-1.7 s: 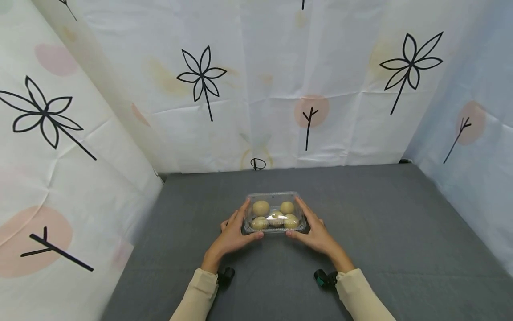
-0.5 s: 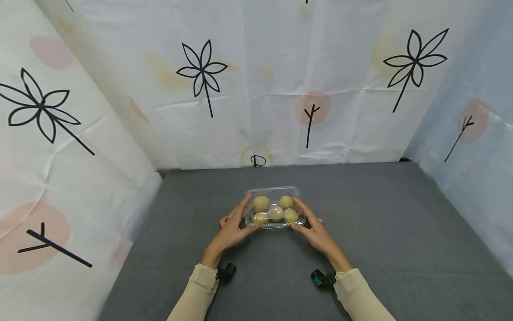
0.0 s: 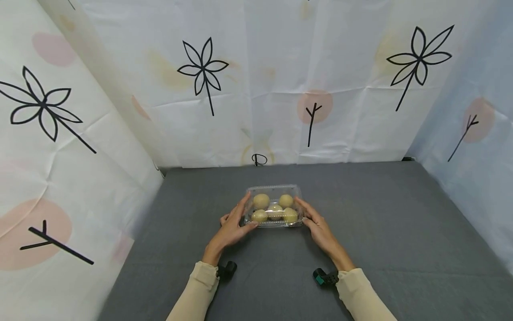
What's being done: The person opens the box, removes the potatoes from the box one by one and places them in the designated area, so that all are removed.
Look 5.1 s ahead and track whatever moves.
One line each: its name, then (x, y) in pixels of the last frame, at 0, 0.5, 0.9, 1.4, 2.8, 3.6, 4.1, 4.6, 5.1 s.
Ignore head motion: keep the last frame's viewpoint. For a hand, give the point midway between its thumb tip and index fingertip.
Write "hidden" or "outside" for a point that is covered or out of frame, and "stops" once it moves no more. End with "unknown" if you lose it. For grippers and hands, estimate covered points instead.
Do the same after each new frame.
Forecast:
right hand: (298, 209) (297, 209) (297, 206) (297, 198) (297, 177) (293, 179) (297, 184) (294, 202) (287, 215)

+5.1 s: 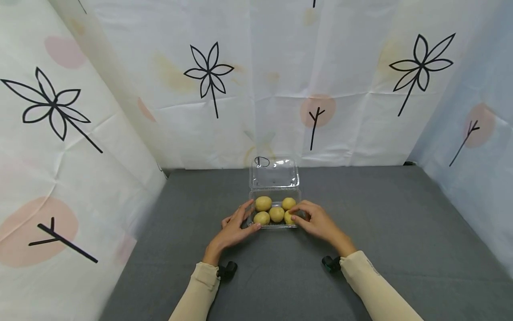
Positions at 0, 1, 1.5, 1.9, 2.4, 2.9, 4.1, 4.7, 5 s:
small yellow potato: (290, 218) (290, 217) (290, 218) (290, 217) (293, 214) (294, 211) (278, 243) (275, 250) (274, 250)
right hand: (289, 217) (282, 217) (282, 218) (282, 217) (287, 212) (289, 211) (272, 243) (268, 248) (267, 249)

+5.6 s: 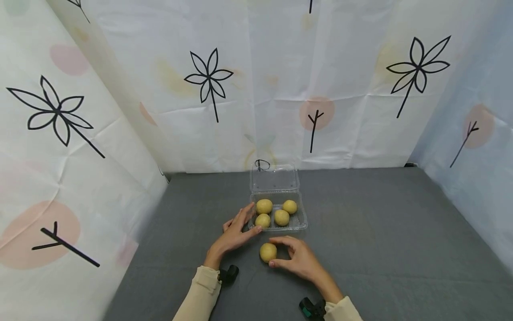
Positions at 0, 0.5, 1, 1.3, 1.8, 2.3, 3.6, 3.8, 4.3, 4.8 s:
right hand: (267, 253) (268, 253) (268, 253) (269, 253) (269, 251) (284, 233) (278, 214) (277, 216) (276, 217) (274, 219)

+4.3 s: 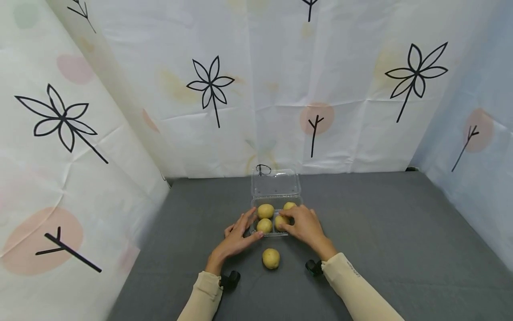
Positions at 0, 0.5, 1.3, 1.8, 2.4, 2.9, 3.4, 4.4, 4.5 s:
small yellow potato: (281, 223) (280, 223) (279, 222) (280, 221) (282, 219) (286, 220) (290, 228) (291, 244) (291, 246)
right hand: (277, 222) (275, 223) (275, 221) (276, 220) (279, 220) (284, 221) (288, 228) (288, 246) (287, 247)

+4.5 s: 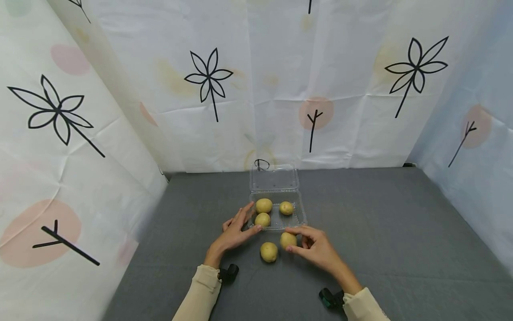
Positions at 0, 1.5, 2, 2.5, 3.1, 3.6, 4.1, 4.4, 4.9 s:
small yellow potato: (289, 241) (287, 253) stops
right hand: (285, 242) (282, 253) (282, 253) (291, 240) (290, 215) (285, 211) stops

